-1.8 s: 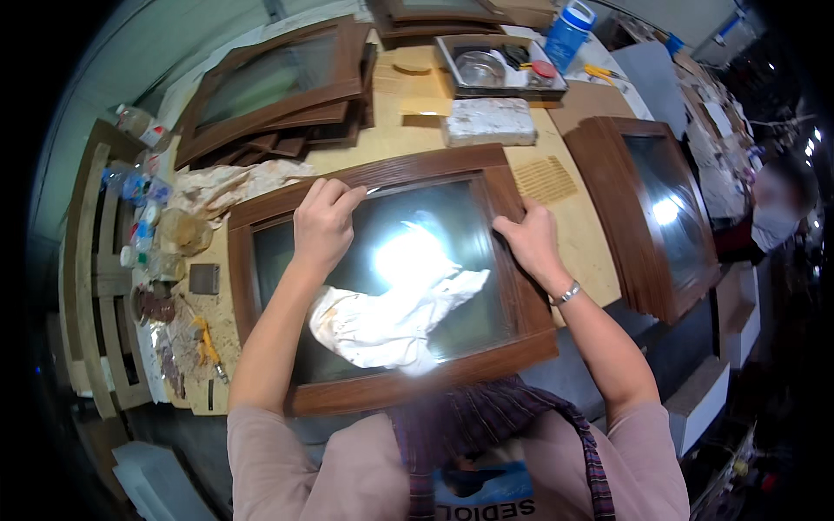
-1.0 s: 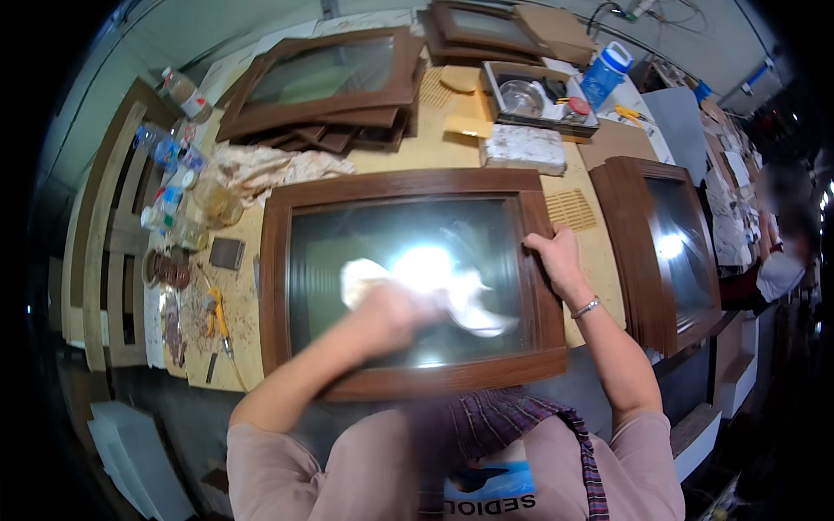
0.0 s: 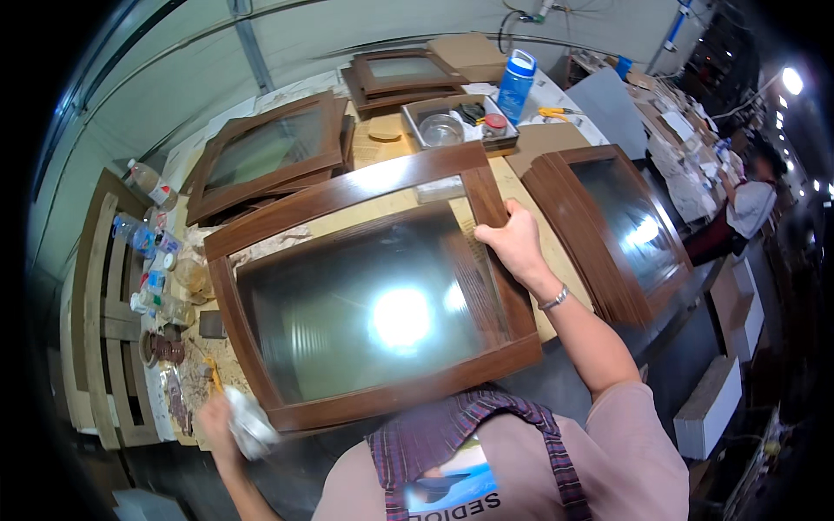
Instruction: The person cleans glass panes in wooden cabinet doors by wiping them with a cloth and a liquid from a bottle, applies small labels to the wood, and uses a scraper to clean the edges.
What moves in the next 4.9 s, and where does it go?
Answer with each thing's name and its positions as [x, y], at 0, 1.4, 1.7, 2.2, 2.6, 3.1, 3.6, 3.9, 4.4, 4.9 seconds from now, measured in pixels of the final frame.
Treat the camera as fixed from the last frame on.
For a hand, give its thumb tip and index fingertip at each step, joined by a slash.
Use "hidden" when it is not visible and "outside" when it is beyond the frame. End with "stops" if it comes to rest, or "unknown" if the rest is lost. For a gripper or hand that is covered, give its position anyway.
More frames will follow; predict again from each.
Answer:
wooden cabinet door with glass pane: [369, 287] [595, 258] [625, 230] [627, 225] [627, 226] [617, 221] [620, 213] stops
white wiping cloth: [250, 422] [486, 307] [539, 239] [556, 257] [586, 324] [594, 327] [493, 270] [316, 272] [391, 228] [464, 250]
left hand: [235, 403]/[240, 406] [493, 263]/[497, 271] [554, 204]/[558, 215] [582, 231]/[570, 242] [605, 287]/[591, 303] [613, 292]/[602, 312] [486, 224]/[489, 236] [307, 257]/[295, 242] [397, 268]/[393, 247] [446, 264]/[457, 253]
right hand: [476, 228]/[487, 215] [650, 293]/[651, 295] [671, 276]/[673, 285] [685, 290]/[678, 296] [678, 266]/[676, 268] [680, 253]/[679, 251] [698, 254]/[697, 252] [610, 268]/[604, 263] [470, 310]/[479, 283] [478, 305]/[492, 282]

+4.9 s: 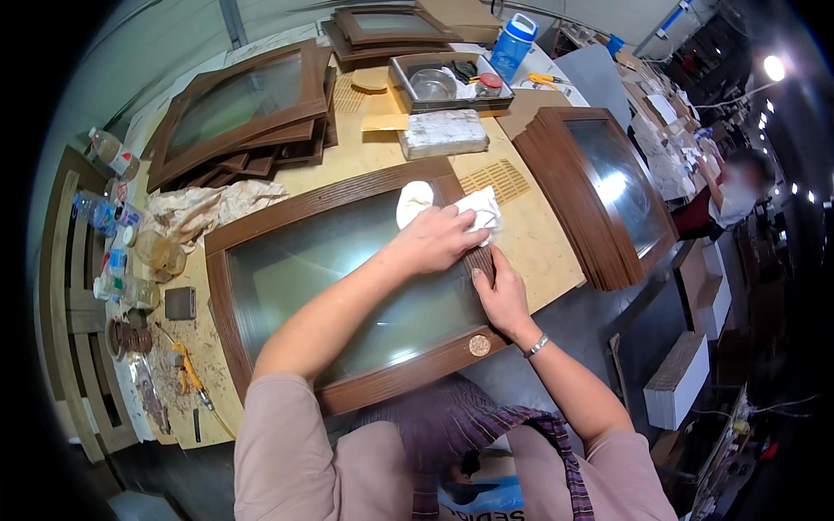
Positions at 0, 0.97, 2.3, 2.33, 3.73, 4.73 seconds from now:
white wiping cloth: [459, 211] [205, 245] [373, 228] [412, 250] [265, 415] [371, 344]
left hand: [439, 226]/[451, 214] [239, 223]/[225, 212] [390, 276]/[401, 257] [423, 301]/[439, 286] [281, 417]/[278, 394] [181, 360]/[168, 351]
right hand: [475, 271]/[488, 246] [466, 270]/[477, 248] [479, 256]/[470, 250] [480, 255]/[470, 250] [496, 283]/[488, 269] [380, 343]/[380, 316]

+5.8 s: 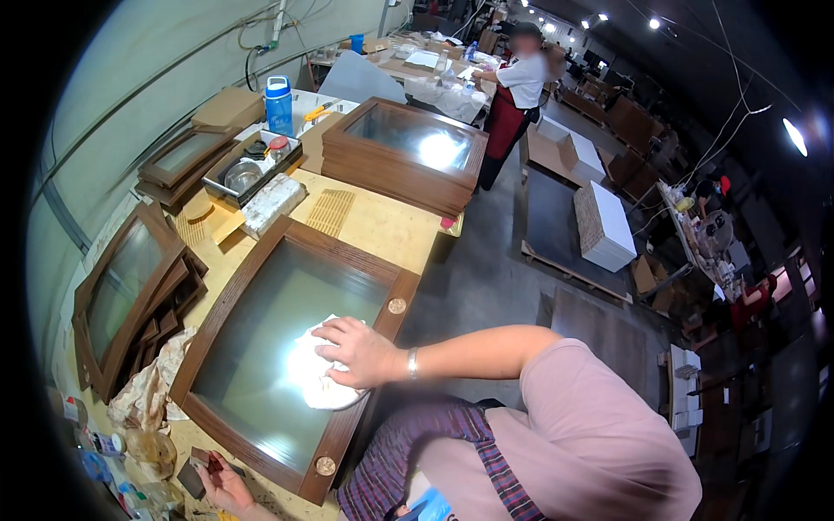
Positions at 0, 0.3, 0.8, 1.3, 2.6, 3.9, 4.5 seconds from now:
white wiping cloth: [326, 365] [326, 362] [338, 371] [337, 368] [337, 369] [182, 369] [187, 367]
small grey sanding piece: [202, 458] [205, 461] [208, 449] [157, 387] [262, 491] [278, 444] [279, 443]
left hand: [197, 465]/[194, 451] [201, 468]/[197, 457] [217, 455]/[197, 446] [165, 391]/[153, 384] [271, 499]/[248, 489] [283, 453]/[263, 443] [284, 452]/[265, 442]
right hand: [331, 371]/[324, 352] [335, 367]/[328, 349] [342, 363]/[328, 348] [339, 358]/[325, 342] [339, 357]/[324, 340] [177, 386]/[178, 378] [182, 382]/[182, 375]

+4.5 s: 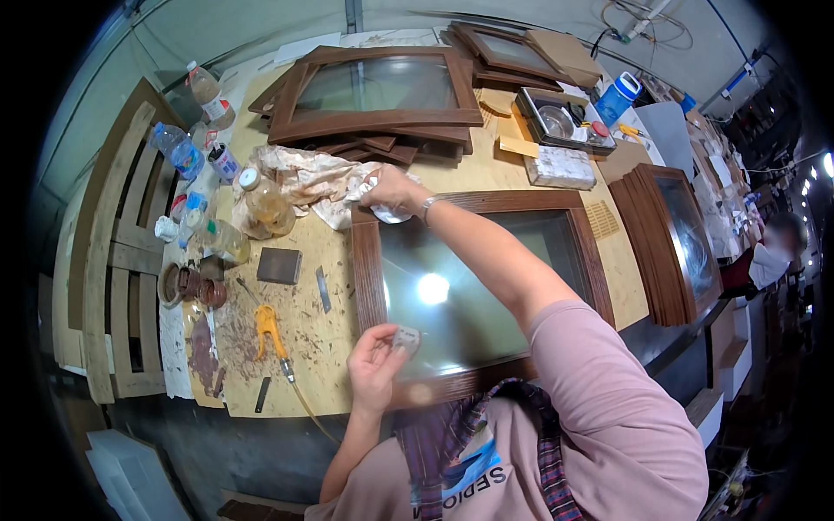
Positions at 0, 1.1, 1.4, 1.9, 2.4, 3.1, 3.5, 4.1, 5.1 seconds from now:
white wiping cloth: [380, 198] [376, 201] [374, 197] [533, 226] [583, 288] stops
thin metal scraper blade: [322, 289] [322, 289] [322, 289] [322, 289] [324, 268] [329, 238] [370, 221] [395, 218] [365, 216]
small grey sanding piece: [407, 340] [409, 340] [409, 338] [301, 327] hidden hidden hidden hidden hidden
left hand: [402, 350]/[396, 326] [405, 350]/[400, 327] [405, 347]/[402, 325] [299, 324]/[286, 313] [321, 268]/[305, 261] [324, 249]/[324, 242] [366, 216]/[370, 211] [390, 216]/[393, 210] [357, 221]/[357, 214]
right hand: [364, 202]/[370, 198] [373, 225]/[371, 190] [376, 217]/[373, 187] [532, 226]/[531, 219] [577, 307]/[584, 291] stops

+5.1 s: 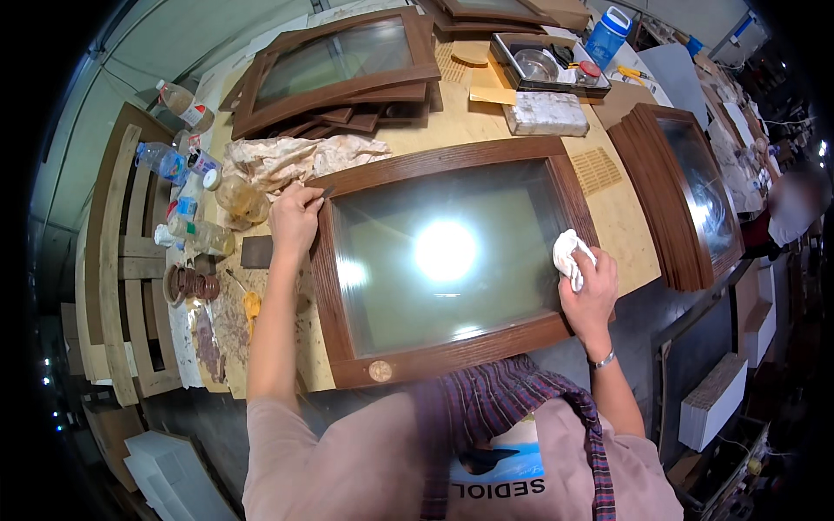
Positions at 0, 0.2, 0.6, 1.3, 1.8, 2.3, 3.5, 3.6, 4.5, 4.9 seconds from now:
white wiping cloth: [571, 255] [572, 257] [572, 256] [567, 254] [570, 253] [569, 250] [572, 247] [574, 243] [567, 306] [597, 342]
thin metal scraper blade: [325, 193] [325, 216] [344, 287] [340, 282] [348, 358] [340, 361] [335, 365] [330, 367] [364, 314] [596, 227]
left hand: [318, 199]/[319, 192] [320, 225]/[320, 218] [329, 290]/[334, 281] [329, 284]/[330, 275] [341, 372]/[341, 364] [335, 369]/[335, 363] [332, 376]/[331, 367] [327, 374]/[326, 367] [350, 322]/[353, 309] [576, 222]/[582, 216]
right hand: [569, 278]/[577, 253] [571, 279]/[579, 254] [572, 276]/[578, 252] [570, 273]/[574, 251] [570, 271]/[575, 248] [570, 269]/[575, 246] [573, 265]/[577, 241] [575, 264]/[579, 238] [575, 335]/[572, 311] [600, 356]/[602, 342]

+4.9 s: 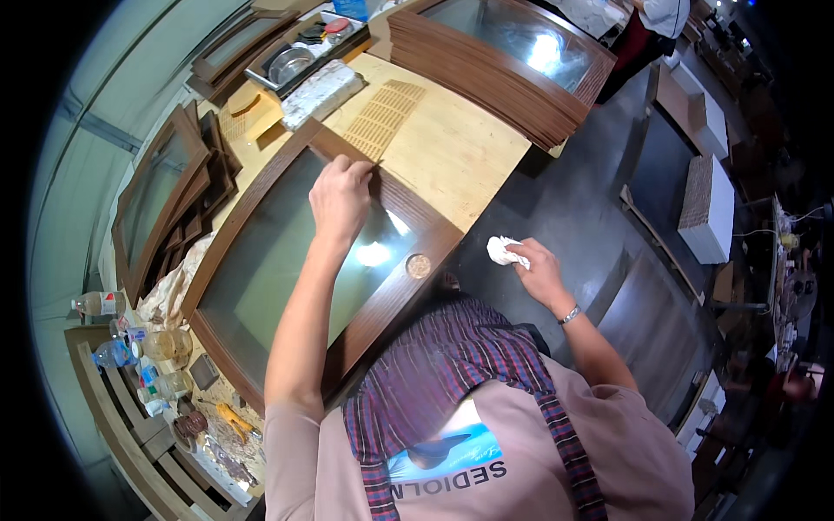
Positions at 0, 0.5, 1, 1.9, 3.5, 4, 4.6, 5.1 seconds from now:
white wiping cloth: [506, 251] [516, 241] [495, 238] [538, 205] [368, 207] [362, 298] [359, 286] [335, 207]
thin metal scraper blade: [375, 165] hidden hidden hidden hidden hidden [218, 386] [218, 386]
left hand: [366, 174]/[368, 164] [439, 268]/[447, 264] [327, 145]/[327, 142] [185, 292]/[187, 299] [362, 234]/[365, 208] [339, 310]/[359, 290] [357, 321]/[365, 294] [328, 227]/[319, 204]
right hand: [519, 262]/[511, 248] [522, 248]/[520, 234] [498, 245]/[496, 229] [537, 209]/[536, 194] [368, 153]/[381, 174] [374, 152]/[386, 167] [366, 158]/[384, 160] [370, 162]/[390, 155]

